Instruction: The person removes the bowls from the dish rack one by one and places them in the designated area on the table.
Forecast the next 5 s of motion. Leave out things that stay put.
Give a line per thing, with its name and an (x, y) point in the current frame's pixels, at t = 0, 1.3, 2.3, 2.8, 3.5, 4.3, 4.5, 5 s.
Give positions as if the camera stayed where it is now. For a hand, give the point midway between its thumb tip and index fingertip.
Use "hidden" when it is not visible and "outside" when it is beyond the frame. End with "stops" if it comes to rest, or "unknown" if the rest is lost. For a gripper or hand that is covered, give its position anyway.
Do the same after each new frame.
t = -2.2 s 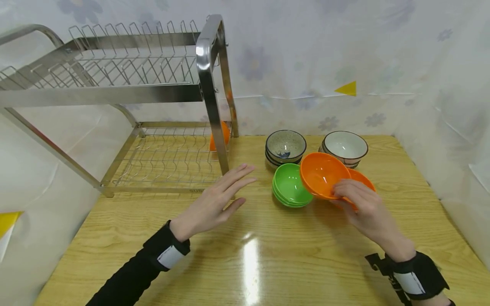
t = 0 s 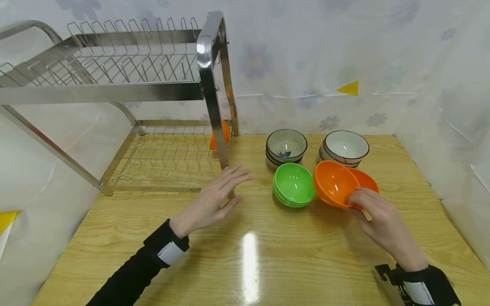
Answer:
orange plastic bowl: (337, 184) (334, 180) (353, 184) stops
orange plastic bowl: (220, 134) (220, 134) (220, 134) (220, 134) (196, 135) (197, 176) (199, 178) (206, 182)
left hand: (248, 188) (226, 180) (207, 145) (216, 134) (190, 139) (185, 191) (189, 195) (198, 202)
right hand: (350, 209) (346, 201) (352, 199) (346, 200) (348, 200) (341, 201) (339, 201) (334, 201)

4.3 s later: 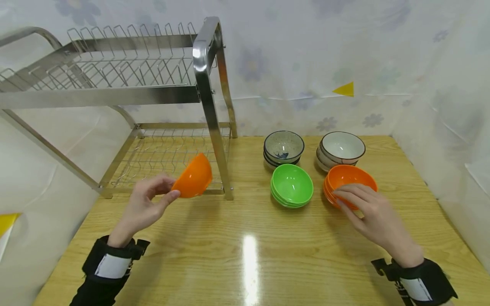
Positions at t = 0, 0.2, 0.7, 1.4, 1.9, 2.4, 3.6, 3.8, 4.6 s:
orange plastic bowl: (194, 177) (196, 179) (203, 182) (205, 181) (219, 182) (227, 183) (239, 186) (242, 187) (245, 188)
left hand: (183, 192) (187, 196) (196, 203) (197, 206) (212, 207) (220, 208) (231, 209) (233, 209) (236, 210)
right hand: (337, 200) (334, 201) (329, 201) (329, 201) (328, 202) (326, 203) (322, 208) stops

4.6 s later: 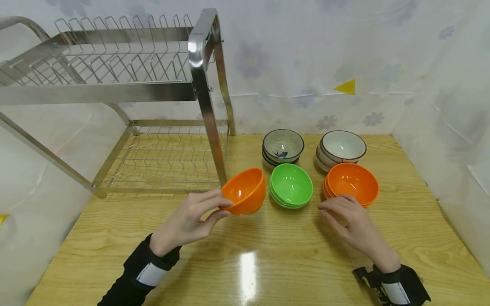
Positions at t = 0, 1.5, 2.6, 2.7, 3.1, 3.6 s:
orange plastic bowl: (243, 191) (251, 194) (258, 193) (259, 193) (268, 197) (284, 205)
left hand: (234, 213) (242, 214) (246, 212) (247, 213) (253, 217) (266, 218)
right hand: (322, 212) (319, 212) (321, 208) (319, 208) (305, 205) (303, 223)

